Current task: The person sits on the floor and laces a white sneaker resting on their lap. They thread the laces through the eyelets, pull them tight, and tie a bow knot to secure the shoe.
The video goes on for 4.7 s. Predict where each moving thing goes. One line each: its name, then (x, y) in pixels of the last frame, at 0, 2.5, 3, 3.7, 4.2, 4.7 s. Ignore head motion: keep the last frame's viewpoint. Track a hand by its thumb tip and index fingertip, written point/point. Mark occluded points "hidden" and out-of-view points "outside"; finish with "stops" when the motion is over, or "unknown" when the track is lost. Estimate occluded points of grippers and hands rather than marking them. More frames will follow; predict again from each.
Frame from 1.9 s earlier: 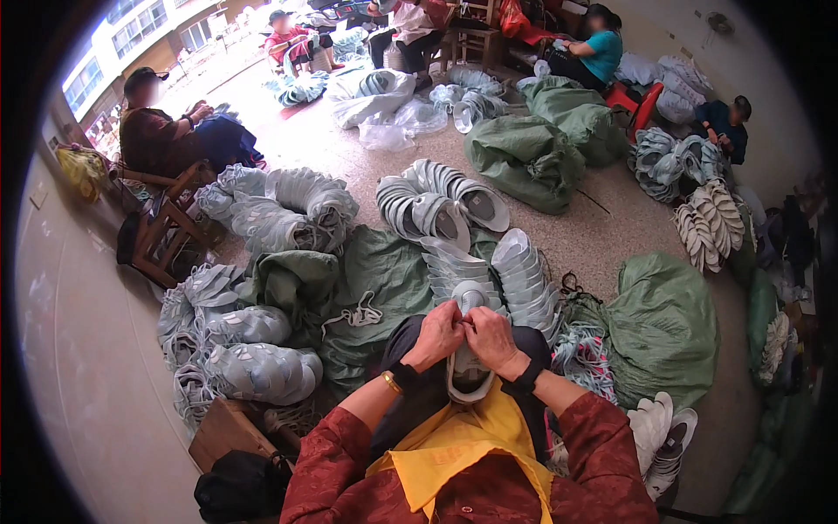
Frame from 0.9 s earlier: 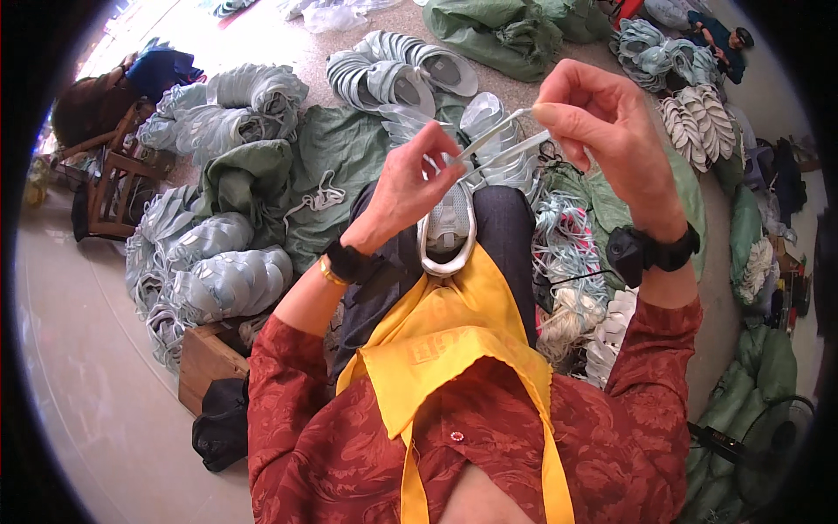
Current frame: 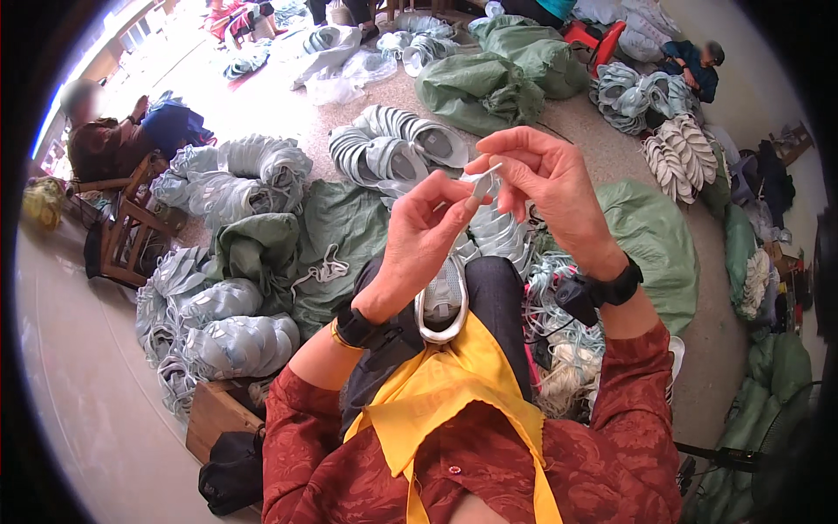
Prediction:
pale flat shoelace: (482, 186) (445, 194) (463, 206) (473, 276) (417, 265) (431, 259)
left hand: (476, 197)/(476, 201) (417, 260)/(411, 250) (424, 257)/(418, 249) (386, 295)/(370, 294) (272, 304)/(267, 307) (346, 284)/(340, 283)

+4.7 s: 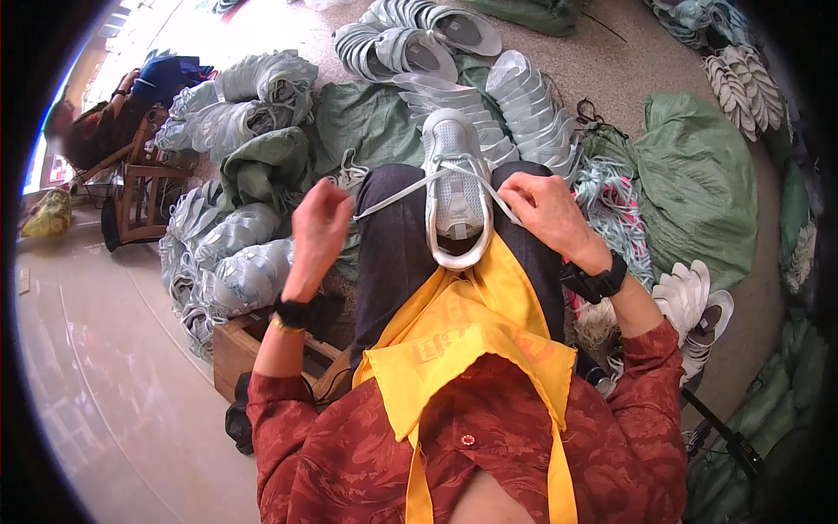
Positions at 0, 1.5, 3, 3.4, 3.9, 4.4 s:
left hand: (348, 203)/(341, 202) (434, 161)/(434, 163) (439, 162)/(438, 160) stops
right hand: (504, 194)/(505, 187) (477, 156)/(475, 150) (478, 155)/(477, 149) (478, 150)/(482, 141) (480, 157)/(481, 151) (480, 156)/(487, 153)

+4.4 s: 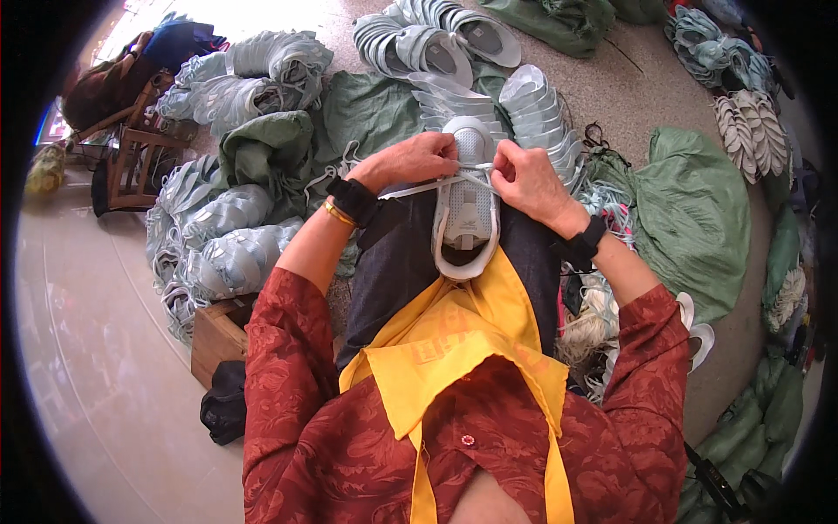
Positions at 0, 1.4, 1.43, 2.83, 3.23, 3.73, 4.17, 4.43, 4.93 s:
pale flat shoelace: (469, 173) (476, 177) (477, 177) (464, 178) (465, 178) (466, 178) (460, 180) (456, 184) (447, 188)
left hand: (455, 169)/(446, 166) (452, 172)/(449, 166) (453, 174)/(449, 167) (423, 195)/(411, 195) (430, 193)/(417, 192) (428, 194)/(422, 192) (432, 197)/(425, 190) (437, 195)/(425, 191) (440, 198)/(429, 190)
right hand: (494, 169)/(501, 166) (520, 198)/(529, 198) (520, 199)/(529, 198) (499, 194)/(504, 191) (497, 189)/(500, 185) (504, 188)/(505, 183) (479, 171)/(484, 170) (471, 166)/(476, 165) (463, 170)/(468, 171)

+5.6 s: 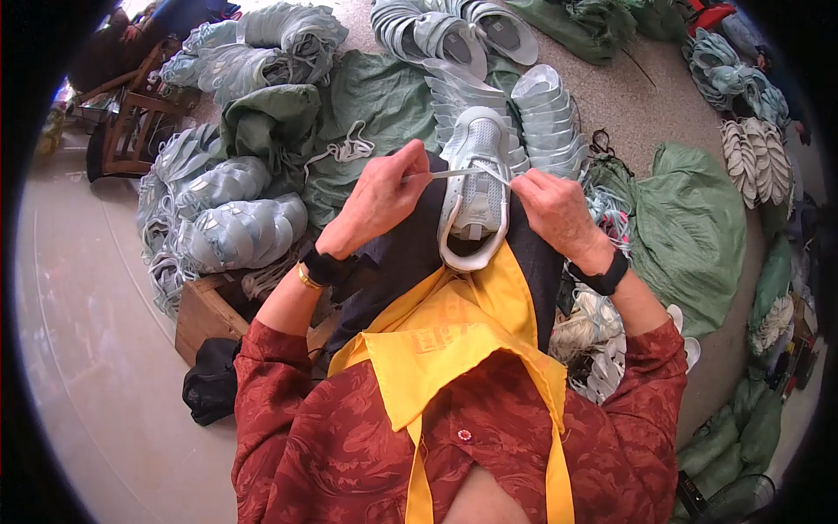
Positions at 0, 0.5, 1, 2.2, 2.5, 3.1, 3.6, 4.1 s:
left hand: (427, 177)/(421, 171) (395, 173)/(390, 168) (266, 184)/(260, 182) (158, 201)/(156, 201) (174, 178)/(172, 176) (375, 226)/(368, 231) (439, 174)/(435, 171) (440, 163)/(433, 164)
right hand: (526, 192)/(524, 191) (560, 210)/(560, 208) (648, 256)/(647, 250) (676, 291)/(675, 288) (649, 277)/(647, 283) (564, 238)/(555, 232) (515, 172)/(508, 151) (511, 170)/(504, 155)

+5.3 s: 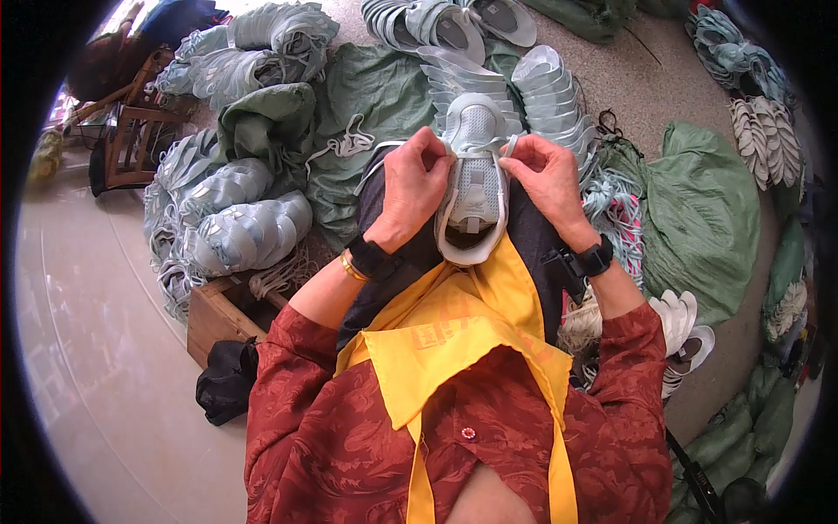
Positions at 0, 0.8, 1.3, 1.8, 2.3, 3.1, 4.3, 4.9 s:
pale flat shoelace: (474, 149) (476, 150) (475, 151) (472, 153) (461, 157) (598, 153) (471, 162) (481, 161)
left hand: (449, 155)/(438, 156) (451, 154)/(440, 151) (459, 168)/(444, 156) (452, 170)/(446, 156) (447, 163)/(444, 154) (479, 175)/(472, 163) (293, 199)/(287, 205) (444, 149)/(440, 147)
right hand: (504, 160)/(505, 152) (500, 164)/(508, 160) (507, 168)/(504, 165) (486, 173)/(491, 170) (470, 161)/(475, 155) (648, 138)/(609, 139) (671, 238)/(666, 232) (521, 173)/(520, 162)

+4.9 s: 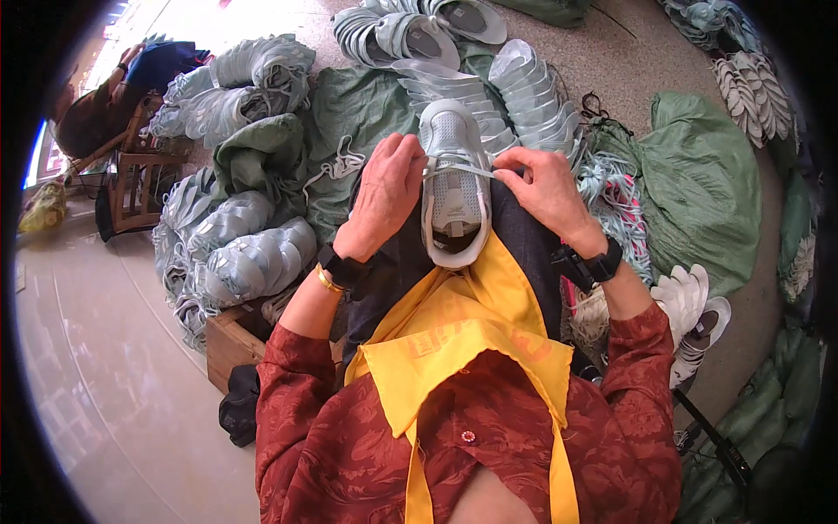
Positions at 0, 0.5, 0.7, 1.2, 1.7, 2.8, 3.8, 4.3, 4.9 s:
left hand: (420, 159)/(416, 157) (434, 167)/(426, 167) (440, 173)/(434, 168) (438, 166)/(434, 160) (441, 165)/(435, 159) (430, 182)/(415, 181) (430, 171)/(418, 167) (424, 188)/(413, 182) (401, 184)/(392, 181)
right hand: (499, 170)/(498, 159) (502, 184)/(508, 186) (542, 216)/(548, 223) (471, 160)/(478, 152) (466, 154)/(469, 158) (483, 170)/(485, 162) (470, 162)/(477, 153) (504, 149)/(506, 145) (535, 176)/(536, 173)

